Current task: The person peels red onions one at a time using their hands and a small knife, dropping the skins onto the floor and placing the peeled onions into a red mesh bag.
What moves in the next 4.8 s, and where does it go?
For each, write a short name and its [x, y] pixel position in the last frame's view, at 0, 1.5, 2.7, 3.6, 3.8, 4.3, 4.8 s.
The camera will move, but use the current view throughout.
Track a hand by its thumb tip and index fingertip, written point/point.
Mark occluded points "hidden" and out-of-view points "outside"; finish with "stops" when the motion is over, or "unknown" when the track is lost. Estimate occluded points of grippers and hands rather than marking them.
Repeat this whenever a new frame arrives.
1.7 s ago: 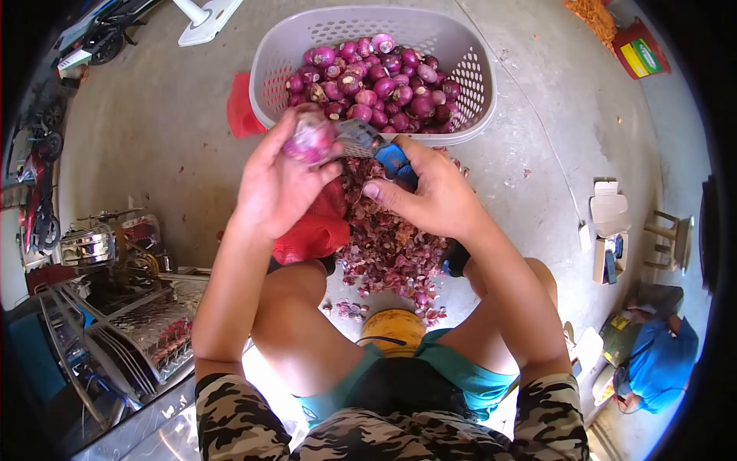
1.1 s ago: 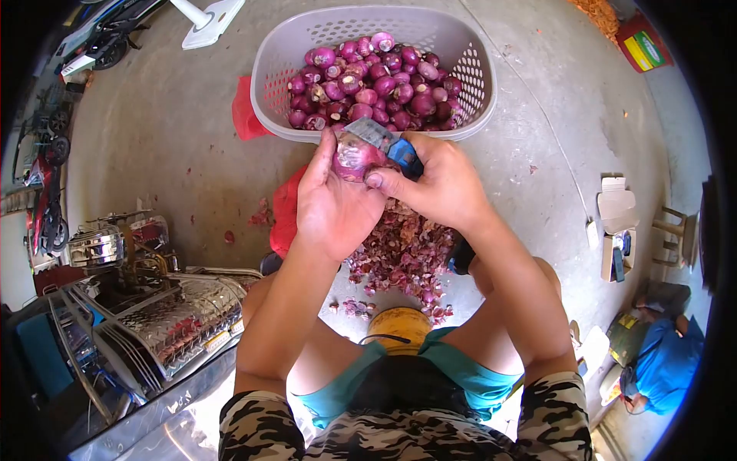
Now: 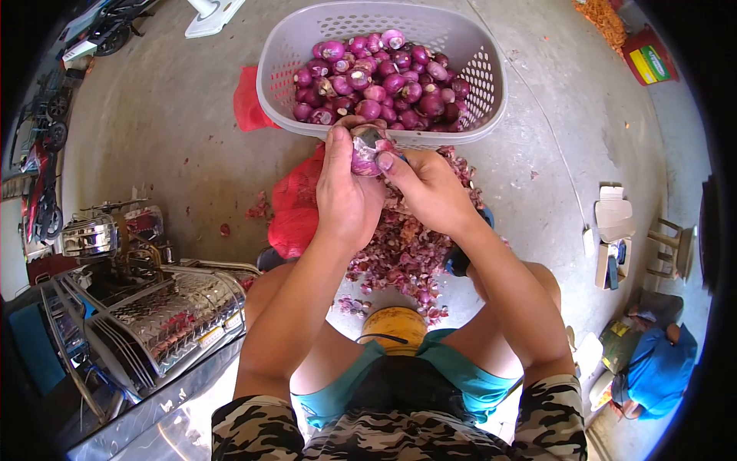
purple-red onion: [368, 152] [371, 145] [370, 157] [378, 182] [386, 183] [397, 160] [397, 163]
blue utility knife: [391, 150] [413, 132] [410, 154] [397, 152] [408, 141] [441, 136] [439, 151]
left hand: [326, 131]/[359, 120] [349, 129]/[350, 107] [383, 161]/[335, 115] [397, 198]/[359, 131] [399, 182]/[364, 129] [418, 176]/[396, 130] [395, 184]/[392, 123]
right hand: [377, 160]/[394, 187] [422, 147]/[430, 150] [419, 164]/[428, 159] [400, 173]/[398, 156] [403, 168]/[400, 157] [415, 142]/[412, 140] [422, 172]/[425, 152]

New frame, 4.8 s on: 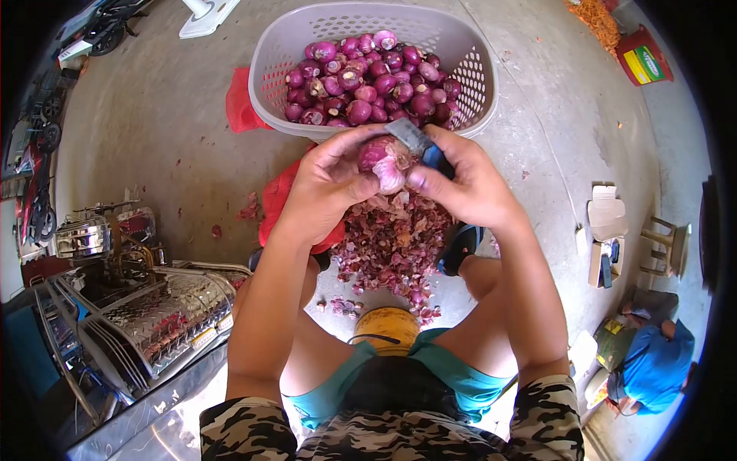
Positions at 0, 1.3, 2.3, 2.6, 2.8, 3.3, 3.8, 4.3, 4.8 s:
purple-red onion: [383, 161] [363, 142] [380, 153] [372, 150] [374, 152] [384, 162] [375, 160] [377, 158] [388, 162]
blue utility knife: [426, 150] [387, 171] [408, 126] [398, 140] [403, 131] [405, 133] [408, 143] [409, 137] [434, 138]
left hand: [381, 182]/[379, 122] [360, 165]/[349, 110] [391, 182]/[373, 125] [387, 176]/[362, 122] [389, 181]/[364, 123] [396, 199]/[382, 142] [378, 183]/[371, 143] [377, 187]/[372, 151] [394, 190]/[387, 142]
right hand: [409, 170]/[412, 151] [388, 174]/[392, 189] [411, 143]/[420, 147] [401, 153]/[407, 156] [407, 143]/[412, 150] [410, 146]/[415, 145] [413, 153]/[426, 154] [418, 146]/[427, 151] [413, 142]/[407, 145]

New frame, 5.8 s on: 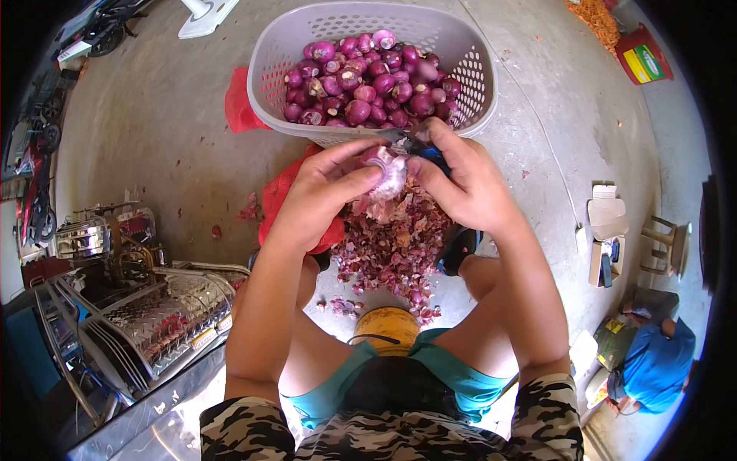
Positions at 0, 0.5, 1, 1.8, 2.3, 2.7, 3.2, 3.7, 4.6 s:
purple-red onion: [382, 172] [385, 189] [378, 178] [373, 177] [372, 171] [368, 166] [367, 173] [360, 164] [364, 166]
blue utility knife: [426, 149] [414, 169] [427, 162] [415, 170] [430, 156] [406, 181] [407, 160] [403, 159] [410, 148]
left hand: [377, 171]/[383, 144] [372, 178]/[389, 159] [356, 174]/[382, 146] [350, 162]/[369, 152] [347, 156]/[368, 144] [330, 149]/[369, 143] [340, 155]/[369, 139] [325, 143]/[358, 139] [338, 147]/[362, 134]
right hand: [411, 166]/[421, 140] [407, 185]/[420, 179] [410, 182]/[430, 175] [400, 185]/[429, 171] [409, 184]/[437, 166] [392, 193]/[418, 180] [402, 174]/[417, 171] [395, 182]/[412, 173] [401, 164]/[420, 165]

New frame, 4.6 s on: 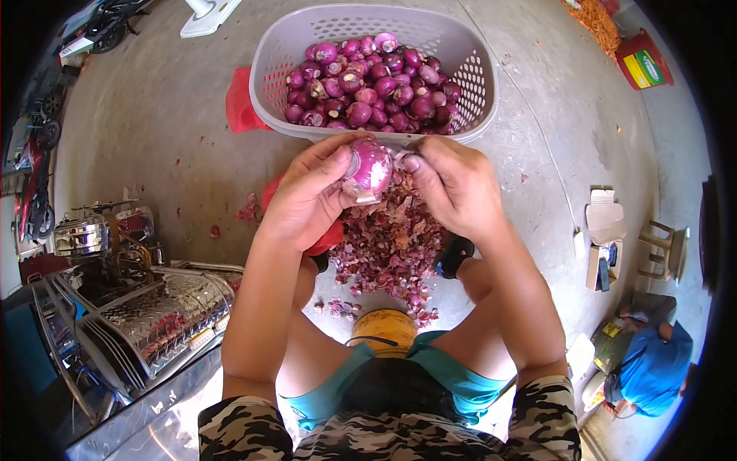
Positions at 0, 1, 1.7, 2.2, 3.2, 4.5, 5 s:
purple-red onion: [366, 168] [347, 150] [362, 155] [360, 155] [367, 160] [370, 154] [366, 154]
blue utility knife: [412, 151] [391, 168] [412, 151] [402, 150] [403, 148] [415, 143] [411, 151]
left hand: [342, 149]/[365, 136] [338, 142]/[350, 134] [348, 144]/[364, 133] [362, 150]/[352, 136] [384, 167]/[352, 141] [373, 163]/[352, 134] [351, 149]/[356, 130]
right hand: [403, 167]/[422, 168] [378, 175]/[406, 132] [393, 156]/[409, 140] [397, 168]/[416, 137] [399, 167]/[407, 133] [409, 157]/[419, 136] [408, 164]/[414, 131]

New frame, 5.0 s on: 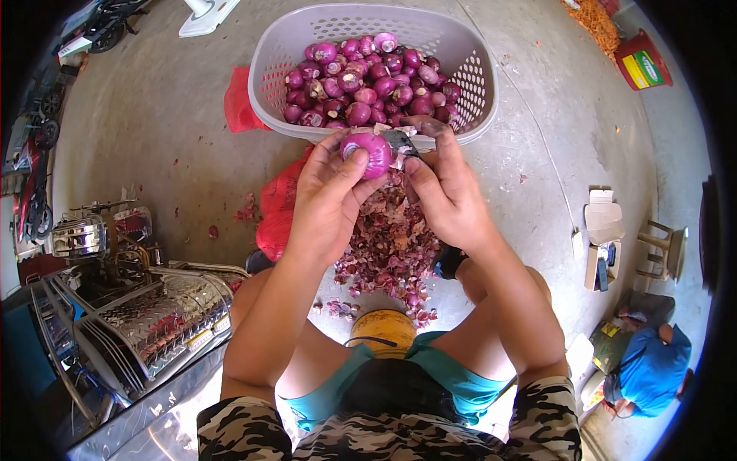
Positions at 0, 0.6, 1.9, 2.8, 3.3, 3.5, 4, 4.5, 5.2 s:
purple-red onion: [366, 154] [367, 158] [370, 162] [375, 170] [359, 158] [339, 144] [330, 132] [344, 93] [344, 93]
blue utility knife: [411, 152] [412, 161] [421, 149] [410, 157] [419, 146] [411, 160] [420, 184] [418, 175] [429, 169]
left hand: [351, 149]/[356, 131] [360, 155]/[356, 132] [348, 151]/[365, 133] [364, 162]/[367, 137] [328, 145]/[360, 131] [314, 136]/[350, 129] [305, 129]/[340, 122] [398, 163]/[377, 126] [387, 193]/[382, 169]
right hand: [409, 165]/[414, 132] [406, 170]/[416, 135] [413, 166]/[426, 132] [405, 175]/[415, 140] [418, 161]/[427, 141] [414, 174]/[423, 156] [420, 194]/[427, 183] [415, 195]/[417, 177] [424, 192]/[415, 171]

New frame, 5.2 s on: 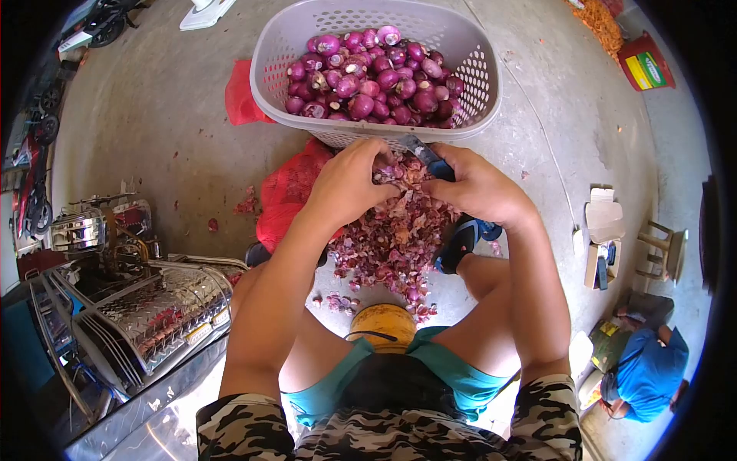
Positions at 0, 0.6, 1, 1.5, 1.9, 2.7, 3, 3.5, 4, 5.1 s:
blue utility knife: [433, 161] [420, 162] [418, 169] [421, 152] [418, 158] [418, 170] [418, 170] [418, 173] [417, 175] [416, 160]
red mesh bag: [291, 198] [291, 198] [291, 198] [300, 193] [302, 194] [305, 190] [305, 191] [298, 199] stops
red onion with pale papery skin: hidden hidden hidden hidden hidden hidden hidden hidden [250, 206] [360, 144]
left hand: [390, 185]/[385, 160] [380, 206]/[384, 172] [301, 199]/[301, 175] [291, 216]/[288, 206] [305, 203]/[301, 189] [310, 184]/[308, 171] [309, 186]/[308, 173] [299, 220]/[299, 207] [236, 215]/[251, 185] [360, 152]/[346, 118]
right hand: [428, 185]/[419, 163] [430, 178]/[430, 160] [422, 179]/[426, 173] [433, 167]/[442, 157] [430, 171]/[436, 158] [432, 184]/[437, 170] [430, 186]/[436, 172] [429, 190]/[437, 173] [426, 191]/[434, 175] [413, 182]/[429, 160]

